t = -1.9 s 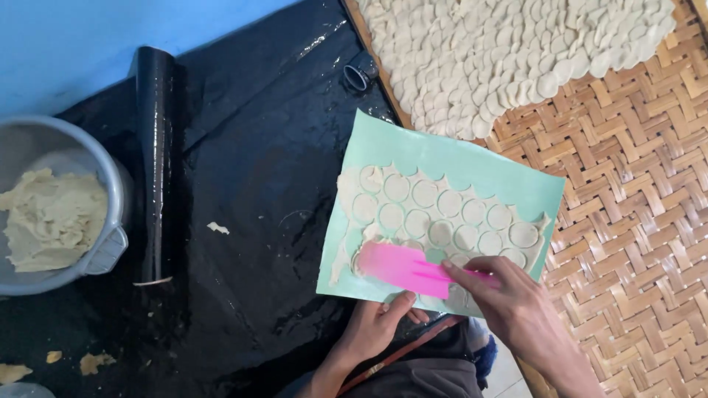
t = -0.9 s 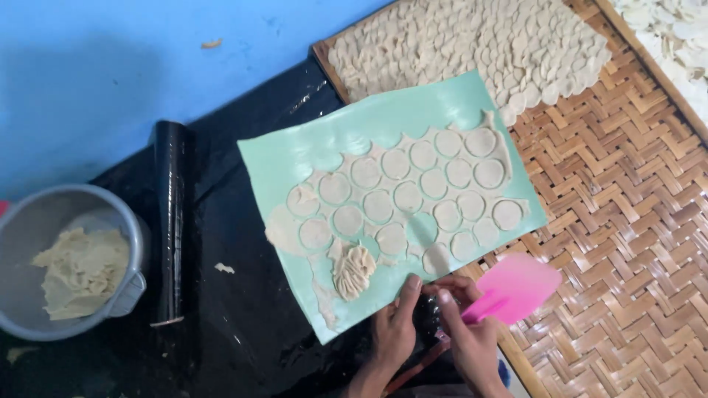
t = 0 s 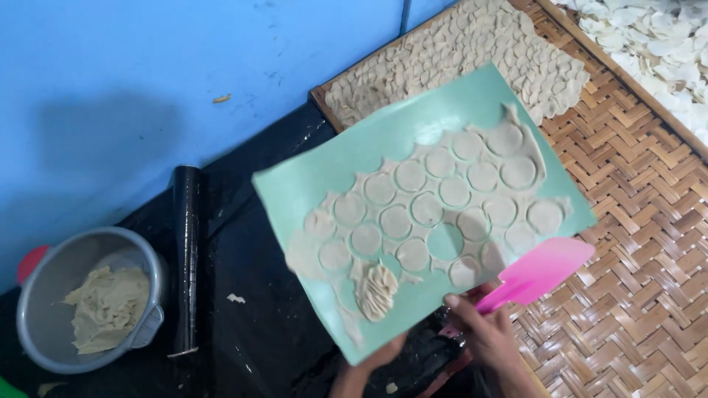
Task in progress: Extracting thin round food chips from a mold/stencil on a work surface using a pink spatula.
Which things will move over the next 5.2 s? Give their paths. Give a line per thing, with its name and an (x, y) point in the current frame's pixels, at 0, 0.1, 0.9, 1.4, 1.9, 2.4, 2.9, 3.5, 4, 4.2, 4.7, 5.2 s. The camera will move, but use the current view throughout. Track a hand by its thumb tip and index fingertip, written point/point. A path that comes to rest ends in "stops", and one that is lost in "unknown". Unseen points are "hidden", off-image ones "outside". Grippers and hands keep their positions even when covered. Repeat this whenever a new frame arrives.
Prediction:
pink spatula: (537, 274) (559, 258) (494, 206) (449, 224) (448, 227) (441, 230) (467, 213) (532, 155) (539, 152) (541, 148) (500, 179) (493, 184)
mint green plastic sheet: (420, 208) (426, 204) (402, 245) (402, 248) (400, 251) (402, 248) (408, 252) (420, 255) (431, 254) (431, 253) (432, 257) (432, 258)
wrinkled lump of dough scraps: (376, 290) (401, 302) (465, 284) (465, 282) (466, 284) (467, 283) (470, 282) (480, 290) (487, 288) (488, 288) (490, 292) (489, 293)
round dough chip: (455, 191) (445, 185) (401, 217) (401, 218) (401, 220) (407, 217) (434, 194) (501, 129) (504, 138) stops
round dough chip: (544, 217) (544, 178) (426, 156) (422, 161) (424, 164) (427, 163) (427, 161) (450, 161) (456, 164) stops
round dough chip: (500, 210) (495, 186) (416, 186) (414, 188) (417, 191) (419, 191) (418, 190) (439, 189) (444, 190) stops
round dough chip: (482, 176) (469, 158) (392, 195) (391, 196) (394, 198) (395, 197) (395, 195) (413, 195) (418, 195) stops
crumpled dough chip: (466, 271) (479, 258) hidden hidden hidden hidden hidden (476, 226) (481, 225) stops
round dough chip: (494, 255) (505, 234) hidden hidden hidden hidden hidden (468, 203) (473, 203) stops
round dough chip: (473, 224) (474, 210) (424, 207) hidden hidden hidden hidden (444, 210) (450, 210) stops
round dough chip: (520, 237) (525, 207) hidden hidden hidden hidden hidden (460, 182) (465, 184) stops
round dough chip: (518, 171) (506, 142) (393, 168) (392, 171) (395, 173) (396, 172) (396, 171) (417, 170) (423, 172) stops
left hand: (391, 293)/(392, 272) (348, 280)/(350, 256) (333, 239)/(334, 224) (339, 246)/(335, 231) (340, 246)/(336, 233) (342, 245)/(338, 230) (342, 244)/(338, 229) (352, 236)/(353, 224) (363, 234)/(361, 223) (365, 234)/(362, 222) stops
right hand: (454, 300)/(457, 279) (476, 289)/(470, 268) (509, 252)/(519, 255) (474, 262)/(476, 244) (472, 265)/(474, 251) (468, 262)/(470, 250) (492, 247)/(479, 247) (545, 184)/(546, 187) (552, 180)/(559, 173) (556, 185)/(564, 173) (521, 212)/(524, 203) (517, 214)/(517, 204)

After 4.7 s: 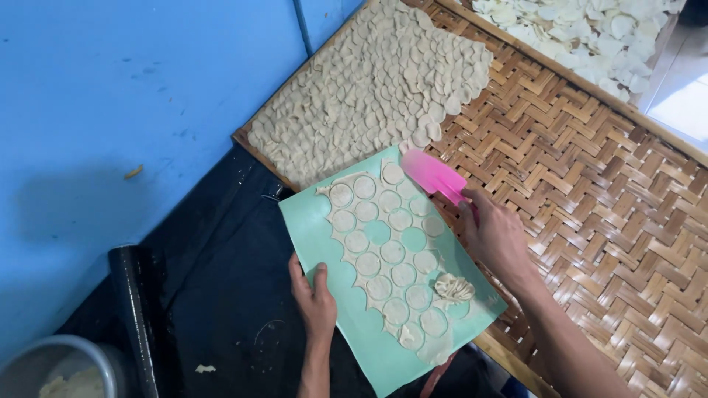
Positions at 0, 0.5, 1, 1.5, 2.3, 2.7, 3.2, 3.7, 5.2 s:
pink spatula: (436, 176) (432, 181) (428, 182) (481, 143) (446, 177) (441, 209) (431, 208) (426, 209) (492, 126)
round dough chip: (393, 174) (391, 175) (393, 172) (446, 126) stops
round dough chip: (389, 201) (389, 203) (390, 203) (391, 201) (391, 202) (391, 202) (390, 202) (391, 200) (457, 112)
right hand: (462, 204)/(464, 193) (460, 205)/(460, 195) (456, 205)/(455, 208) (494, 175)/(497, 170) (471, 211)/(474, 195) (465, 241)/(470, 228) (456, 239)/(462, 225) (452, 239)/(455, 235) (504, 156)/(510, 149)

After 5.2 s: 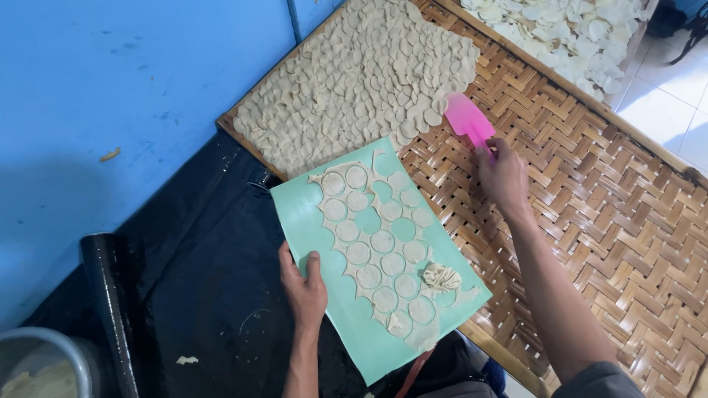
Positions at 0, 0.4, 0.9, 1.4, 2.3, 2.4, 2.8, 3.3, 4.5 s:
pink spatula: (470, 121) (444, 145) (402, 204) (404, 202) (391, 211) (392, 211) (429, 178) (475, 117) (463, 215)
round dough chip: (357, 201) (356, 201) (357, 202) (357, 201) (356, 202) (357, 202) (398, 162) (449, 97) (445, 109)
right hand: (481, 149)/(486, 143) (465, 185)/(468, 171) (429, 234)/(434, 221) (431, 234)/(435, 221) (422, 239)/(421, 237) (423, 239)/(420, 239) (454, 212)/(450, 210) (487, 152)/(488, 148) (487, 249)/(494, 235)

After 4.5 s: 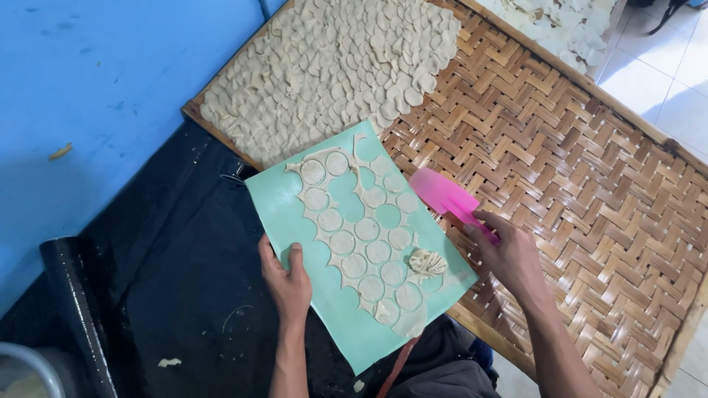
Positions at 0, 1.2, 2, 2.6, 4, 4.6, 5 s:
pink spatula: (446, 196) (447, 193) (439, 211) (439, 191) (455, 141) (445, 98) (441, 151)
wrinkled lump of dough scraps: (427, 262) (427, 264) (426, 263) (425, 262) (424, 264) (416, 267) (415, 275)
crumpled dough chip: (407, 202) (407, 205) (405, 211) (398, 217) (397, 218) (390, 222) (400, 226)
round dough chip: (394, 184) (394, 185) (393, 184) (391, 183) (427, 128) (421, 85) hidden
round dough chip: (381, 166) (382, 168) (379, 167) (378, 166) (378, 167) (375, 171) (394, 176)
round dough chip: (336, 164) (337, 165) (335, 165) (333, 164) (334, 164) (332, 168) (356, 162)
left hand: (296, 247)/(280, 228) (296, 248)/(279, 228) (295, 247)/(278, 229) (294, 247)/(277, 230) (292, 247)/(277, 229) (289, 244)/(276, 228) (296, 226)/(286, 210)
right hand: (470, 230)/(477, 215) (472, 221)/(478, 212) (472, 234)/(472, 225) (463, 220)/(469, 213) (471, 177)/(475, 172) (466, 129)/(467, 118) (459, 186)/(463, 171)

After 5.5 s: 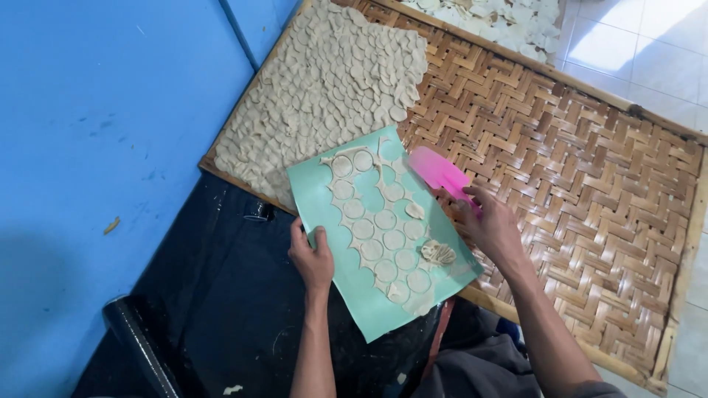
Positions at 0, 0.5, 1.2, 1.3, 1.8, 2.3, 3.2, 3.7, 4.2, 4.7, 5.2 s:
pink spatula: (442, 175) (433, 193) (423, 195) (422, 197) (423, 194) (448, 125) (434, 129) (436, 170) (430, 171) (426, 179) (426, 181)
round dough chip: (394, 191) (393, 191) (392, 193) (392, 194) (398, 184) (424, 109) (392, 121) stops
right hand: (462, 202)/(467, 188) (455, 217)/(460, 205) (450, 216)/(450, 209) (450, 214)/(449, 212) (457, 211)/(448, 213) (465, 151)/(467, 149) (453, 161)/(454, 148) (455, 196)/(456, 187) (453, 195)/(451, 187) (450, 201)/(450, 192) (456, 204)/(446, 202)

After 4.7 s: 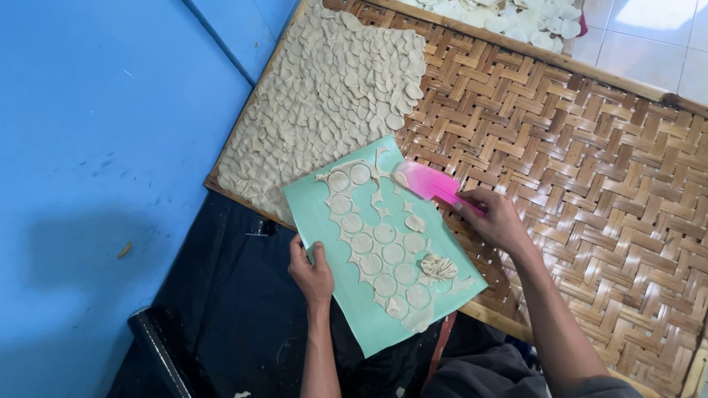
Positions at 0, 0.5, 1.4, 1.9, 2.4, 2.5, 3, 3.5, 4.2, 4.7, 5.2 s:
pink spatula: (431, 184) (431, 187) (446, 93) (451, 89) (407, 192) (402, 195) (410, 181) (398, 185) (386, 186) (396, 183) (453, 90)
round dough chip: (402, 177) (404, 178) (417, 79) (419, 89) (419, 89) (419, 89) (419, 89) (419, 89) (419, 89) (419, 89) hidden
round dough chip: (360, 174) (359, 174) (360, 174) (359, 175) (359, 174) (359, 174) (358, 176) (358, 175) (354, 175) (367, 166) (426, 74)
right hand: (457, 207)/(458, 197) (462, 212)/(453, 209) (461, 124)/(463, 116) (474, 120)/(473, 105) (436, 221)/(434, 204) (432, 224)/(429, 207) (436, 213)/(438, 198) (425, 215)/(425, 199) (414, 215)/(414, 202) (427, 212)/(419, 208) (467, 124)/(471, 114)

